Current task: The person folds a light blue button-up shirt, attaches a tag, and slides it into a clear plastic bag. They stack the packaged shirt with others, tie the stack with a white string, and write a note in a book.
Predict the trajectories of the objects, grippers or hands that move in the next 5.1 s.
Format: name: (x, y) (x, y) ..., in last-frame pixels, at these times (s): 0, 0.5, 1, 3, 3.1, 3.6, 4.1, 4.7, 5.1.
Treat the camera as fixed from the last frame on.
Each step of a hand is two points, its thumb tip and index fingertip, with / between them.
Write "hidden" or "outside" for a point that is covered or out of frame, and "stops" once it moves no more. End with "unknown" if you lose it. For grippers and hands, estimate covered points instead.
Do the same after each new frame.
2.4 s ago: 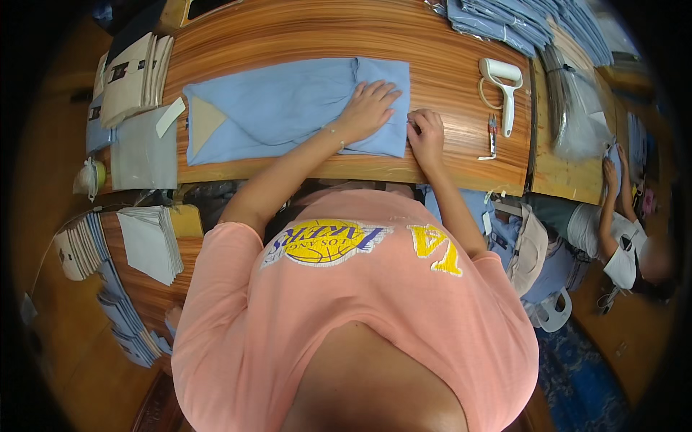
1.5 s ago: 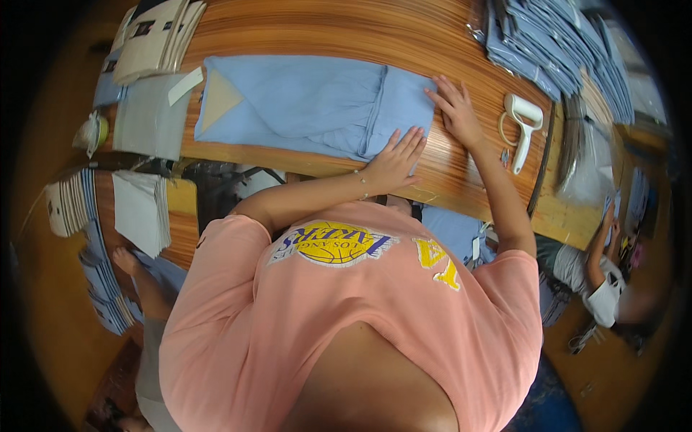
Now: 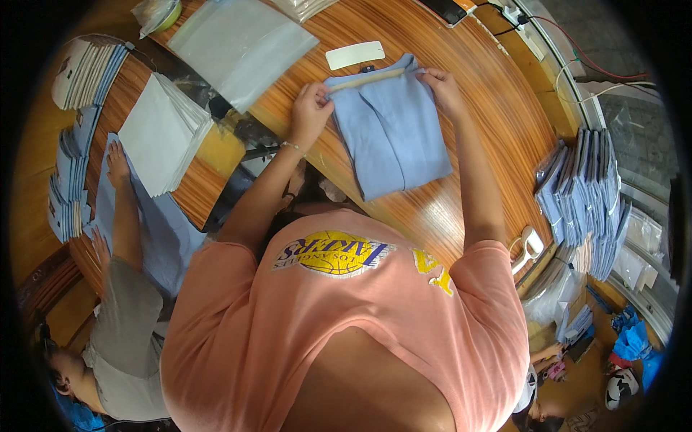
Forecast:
left hand: (329, 96)/(328, 91) (322, 91)/(322, 86) (322, 86)/(323, 87) (370, 107)/(397, 95) (371, 107)/(398, 95) (371, 106)/(395, 93) (371, 110)/(393, 94) (349, 97)/(355, 93) (368, 103)/(368, 98)
right hand: (419, 74)/(417, 73) (416, 70)/(413, 68) (417, 68)/(414, 65) (430, 171)/(432, 163) (422, 176)/(428, 168) (421, 179)/(427, 180) (424, 180)/(428, 177) (461, 205)/(468, 198) (470, 216)/(475, 209)

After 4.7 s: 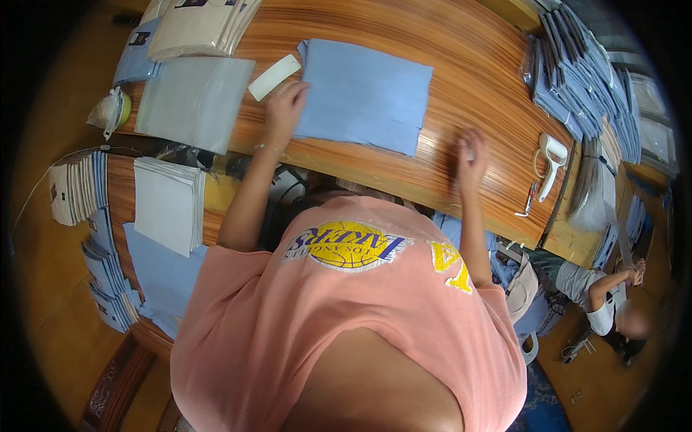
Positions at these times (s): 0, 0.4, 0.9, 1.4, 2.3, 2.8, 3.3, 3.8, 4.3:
light blue button-up shirt: (360, 95) (363, 94) (363, 91) (360, 90) (361, 89) (356, 100) (394, 48) (400, 128) (397, 125)
left hand: (305, 93)/(309, 87) (325, 89)/(324, 85) (319, 82)/(318, 85) (312, 108)/(316, 100) (304, 100)/(301, 103) (318, 129)/(321, 133) (335, 54)/(320, 30) (330, 169)/(343, 175) (345, 149)/(338, 143)
right hand: (462, 142)/(466, 131) (477, 148)/(479, 139) (390, 132)/(387, 114) (391, 132)/(388, 113) (393, 131)/(389, 113) (324, 50)/(330, 37) (456, 2)/outside (431, 200)/(420, 193) (424, 181)/(430, 177)

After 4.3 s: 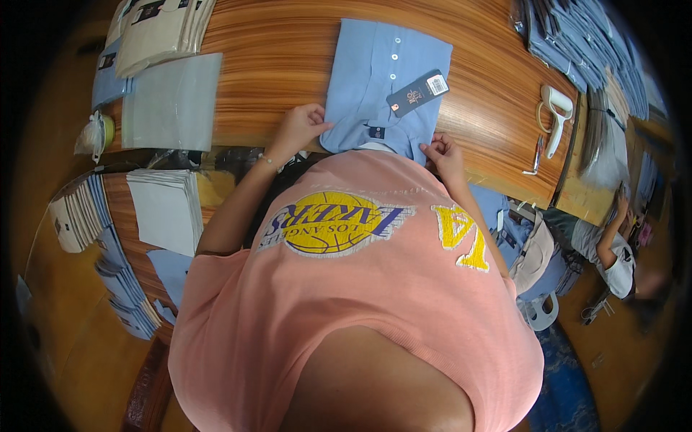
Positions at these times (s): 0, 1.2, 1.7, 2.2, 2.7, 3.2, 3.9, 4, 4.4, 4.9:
navy and white hang tag: (417, 93) (417, 93) (413, 100) (416, 102) (416, 99) (422, 98) (439, 97) stops
left hand: (332, 123)/(323, 118) (327, 146)/(326, 136) (347, 164)/(370, 145) (373, 166)/(400, 154) (387, 94)/(389, 84) (382, 82)/(381, 80) (377, 88)/(379, 81) (380, 88)/(383, 80) (386, 93)/(387, 84) (387, 86)/(385, 80)
right hand: (421, 146)/(428, 140) (420, 159)/(424, 146) (425, 104)/(444, 87) (425, 88)/(433, 75) (419, 89)/(423, 76) (402, 105)/(403, 94) (390, 96)/(398, 93) stops

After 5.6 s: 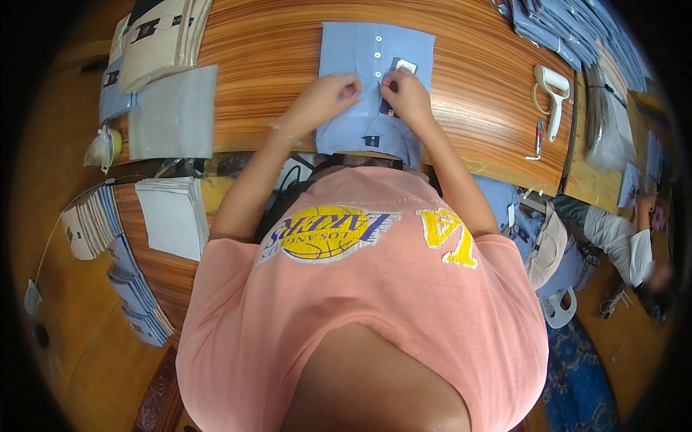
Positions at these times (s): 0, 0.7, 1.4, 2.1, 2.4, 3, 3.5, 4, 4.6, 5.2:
navy and white hang tag: (402, 69) (402, 69) (402, 69) (402, 69) (402, 69) (402, 69) (402, 69) (403, 86) (411, 125) (411, 123)
small thread snips: (540, 138) (540, 138) (540, 138) (531, 128) (466, 98) (383, 81) (435, 78) (505, 117) (505, 117) (507, 123)
left hand: (357, 105)/(353, 95) (368, 82)/(369, 73) (370, 80)/(374, 74) (371, 75)/(367, 75) (367, 74)/(366, 74) (367, 77)/(366, 77) (370, 86)/(368, 81) (358, 113)/(357, 103) (403, 85)/(398, 79) (401, 82)/(399, 76)
right hand: (383, 88)/(386, 87) (383, 86)/(385, 85) (382, 86)/(387, 85) (528, 122)/(539, 126) (467, 91)/(475, 84) (383, 84)/(390, 78) (434, 81)/(445, 75) (410, 77)/(414, 58) (417, 119)/(418, 109) (481, 97)/(495, 91)

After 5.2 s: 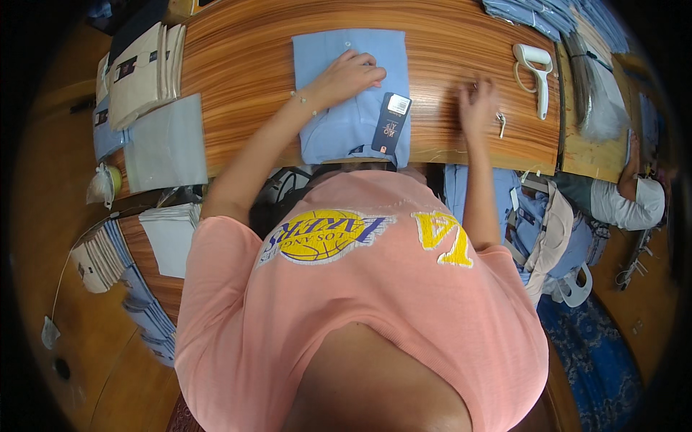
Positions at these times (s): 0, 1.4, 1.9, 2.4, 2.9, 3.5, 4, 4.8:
navy and white hang tag: (391, 123) (391, 123) (391, 123) (374, 95) (363, 86) stops
small thread snips: (492, 108) (372, 80) (475, 92) (492, 91) stops
left hand: (379, 84)/(375, 78) (368, 64)/(362, 59) (368, 125)/(372, 115) (324, 138)/(318, 130) (312, 142)/(307, 142) (317, 162)/(314, 147) (308, 111)/(301, 104) (313, 149)/(312, 138)
right hand: (463, 86)/(476, 77) (367, 85)/(379, 80) (450, 82)/(459, 80) (389, 75)/(394, 68) (401, 141)/(404, 136) (403, 153)/(409, 142) (406, 113)/(411, 99) (405, 142)/(405, 131)

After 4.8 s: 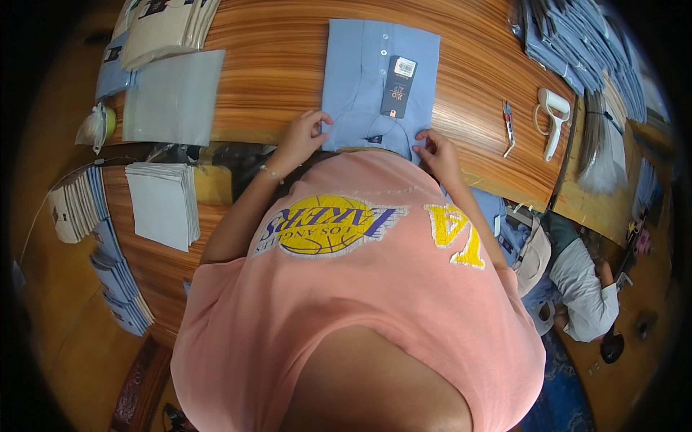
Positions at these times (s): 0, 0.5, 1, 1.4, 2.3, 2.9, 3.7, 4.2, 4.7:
clear plastic bag: (173, 98) (173, 98) (166, 100) (157, 97) outside outside outside outside (383, 3)
left hand: (326, 135)/(328, 125) (315, 145)/(317, 135) (208, 100)/(204, 104) (166, 98)/(171, 94) outside outside (339, 17)/(333, 18) (338, 40)/(338, 30) (344, 49)/(339, 44)
right hand: (416, 150)/(420, 139) (420, 144)/(419, 128) (227, 101)/(218, 94) (217, 102)/(206, 83) (411, 6)/(408, 4) outside/(422, 0) (426, 28)/(427, 33) (429, 40)/(426, 38) (436, 64)/(428, 55)

